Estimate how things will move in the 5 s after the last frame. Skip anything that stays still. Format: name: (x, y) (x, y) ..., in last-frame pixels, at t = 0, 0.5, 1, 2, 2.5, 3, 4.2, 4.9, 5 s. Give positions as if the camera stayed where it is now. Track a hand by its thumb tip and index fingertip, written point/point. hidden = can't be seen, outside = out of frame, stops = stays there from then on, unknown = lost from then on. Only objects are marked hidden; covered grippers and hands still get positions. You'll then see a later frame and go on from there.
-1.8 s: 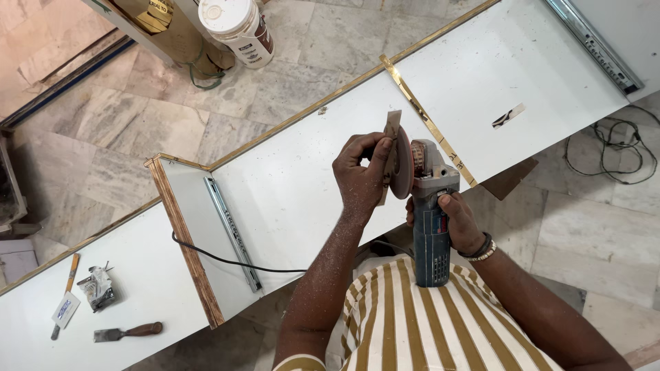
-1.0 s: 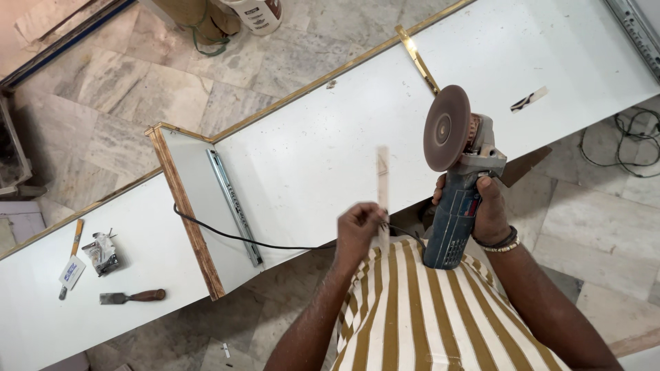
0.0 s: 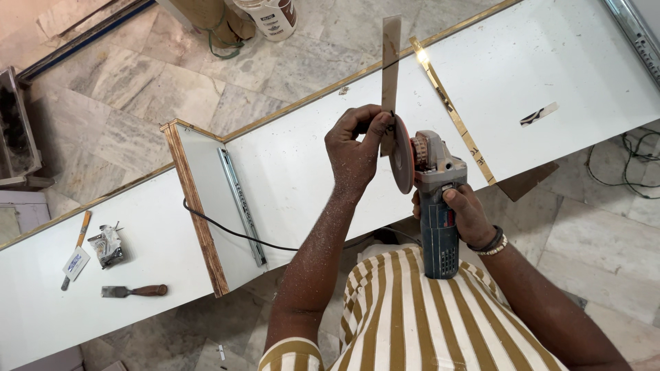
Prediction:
blue angle grinder with sanding disc: (435, 199) (437, 203) (442, 201) (443, 149) (417, 133) (423, 122) (396, 135) hidden hidden
short laminate strip with printed film: (390, 87) (380, 84) (383, 87) (426, 186) (396, 169) (411, 156) (581, 217) outside outside
left hand: (386, 117)/(384, 113) (381, 116)/(377, 110) (386, 116)/(382, 109) (420, 206)/(408, 191) (381, 179)/(378, 169) (384, 158)/(383, 151) (546, 194)/(543, 193) outside outside
right hand: (449, 193)/(422, 187) (453, 196)/(424, 187) (445, 196)/(419, 187) (419, 156)/(407, 153) (430, 153)/(399, 153) (426, 150)/(420, 149) (642, 247)/(639, 239) outside outside

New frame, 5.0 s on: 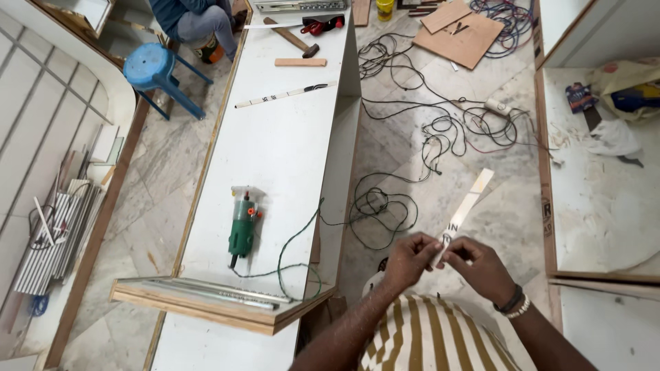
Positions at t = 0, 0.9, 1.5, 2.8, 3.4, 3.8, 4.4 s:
short laminate strip with printed film: (460, 215) (433, 28) outside outside outside stops
left hand: (439, 244)/(438, 248) (452, 49)/(450, 56) (439, 2)/(435, 7) outside outside outside outside
right hand: (448, 253)/(448, 255) (477, 50)/(469, 48) outside outside outside outside outside

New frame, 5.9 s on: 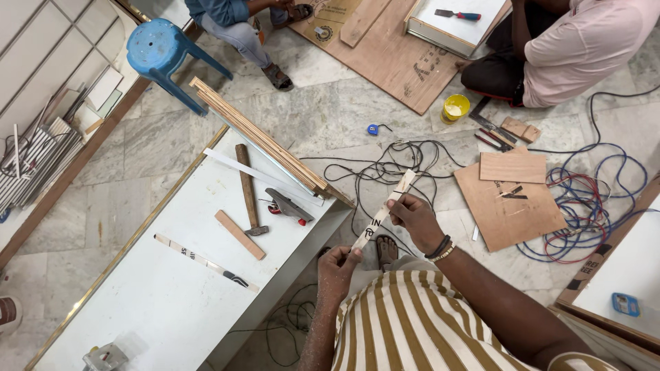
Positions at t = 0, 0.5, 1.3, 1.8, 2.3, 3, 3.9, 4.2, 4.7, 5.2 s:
short laminate strip with printed film: (384, 212) (379, 214) (411, 163) (304, 224) (314, 207) (344, 190) stops
left hand: (358, 250)/(358, 256) (364, 251)/(363, 257) (335, 246)/(339, 250) (284, 212)/(287, 208) (305, 197)/(299, 197) (344, 174)/(336, 176) (350, 177)/(340, 180) (348, 178)/(343, 181) (357, 187)/(342, 172) (369, 198)/(340, 177)
right hand: (390, 203)/(391, 211) (372, 225)/(375, 232) (402, 187)/(396, 181) (330, 241)/(324, 237) (336, 213)/(330, 215) (351, 192)/(342, 193) (353, 195)/(346, 197) (354, 195)/(348, 197) (343, 207)/(345, 203) (351, 199)/(347, 203)

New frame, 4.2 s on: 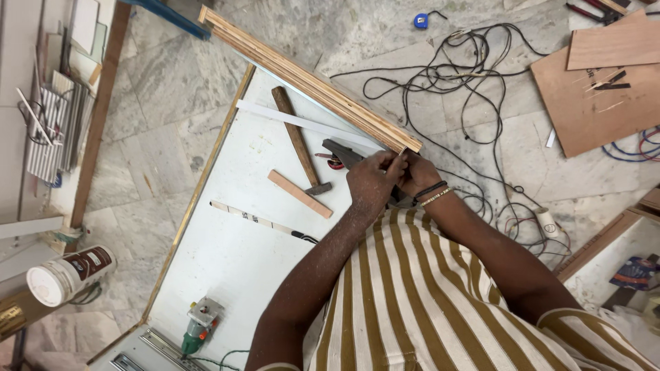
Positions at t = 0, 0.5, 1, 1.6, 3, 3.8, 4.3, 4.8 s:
short laminate strip with printed film: (402, 157) (402, 155) (401, 156) (399, 157) hidden hidden (406, 143) (406, 135)
left hand: (405, 159)/(396, 159) (419, 180)/(396, 147) (435, 195)/(392, 151) (402, 157)/(379, 153) (400, 176)/(379, 159) (413, 179)/(385, 145) (418, 177)/(387, 142) (438, 157)/(398, 133)
right hand: (405, 151)/(397, 155) (392, 167)/(393, 159) (400, 153)/(395, 156) (402, 152)/(394, 156) (389, 151)/(391, 156) (407, 138)/(407, 148) (412, 139)/(418, 138) (396, 137)/(396, 134)

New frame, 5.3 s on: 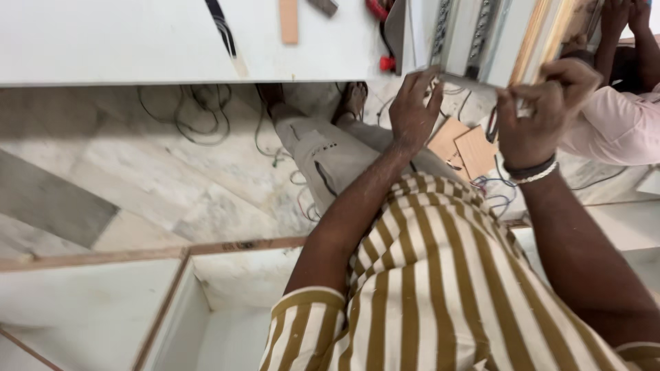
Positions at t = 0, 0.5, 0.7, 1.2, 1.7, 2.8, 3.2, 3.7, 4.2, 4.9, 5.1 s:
short laminate strip with printed film: (474, 86) (487, 86) (479, 79) (470, 72) (442, 80) (457, 73) (474, 74) (450, 81) (467, 82) (470, 74) (474, 72)
left hand: (441, 91)/(435, 72) (455, 79)/(445, 74) (455, 76)/(429, 70) (445, 68)/(424, 62) (419, 75)/(414, 67) (452, 69)/(444, 45) (467, 74)/(469, 56) (456, 86)/(455, 42) (464, 77)/(464, 68) (466, 75)/(463, 68) (468, 71)/(466, 65)
right hand: (508, 99)/(522, 106) (510, 87)/(536, 90) (518, 85)/(534, 89) (489, 76)/(514, 75) (463, 80)/(480, 79) (472, 71)/(489, 67) (476, 73)/(498, 54) (651, 91)/outside (581, 50)/(588, 41) (524, 15)/(540, 4) (517, 6)/outside

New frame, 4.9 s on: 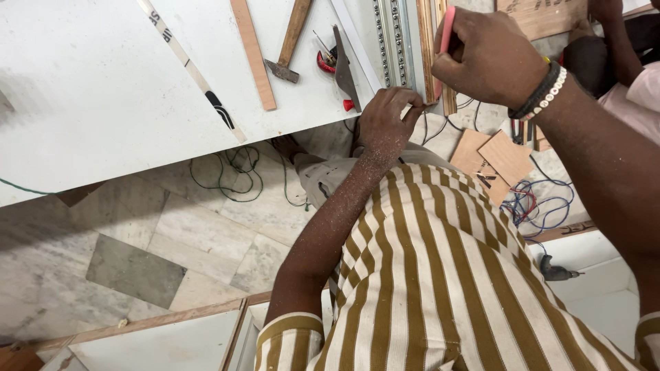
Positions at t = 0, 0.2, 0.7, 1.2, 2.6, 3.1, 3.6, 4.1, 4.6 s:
short laminate strip with printed film: (425, 107) (428, 105) (428, 105) (427, 105) (387, 134) (274, 197) (95, 261) outside outside
pink pencil: (443, 52) (441, 48) (443, 44) (439, 43) (467, 121) (293, 105) (179, 163) hidden hidden
left hand: (422, 108)/(416, 103) (423, 105)/(418, 101) (423, 105)/(416, 101) (424, 106)/(417, 99) (393, 147)/(384, 143) (278, 203)/(264, 193) (91, 269)/(97, 256) outside outside
right hand: (443, 58)/(456, 47) (435, 52)/(449, 38) (432, 49)/(445, 37) (430, 49)/(444, 39) (440, 116)/(426, 90) (316, 94)/(313, 80) (135, 232)/(135, 224) outside/(12, 282) outside

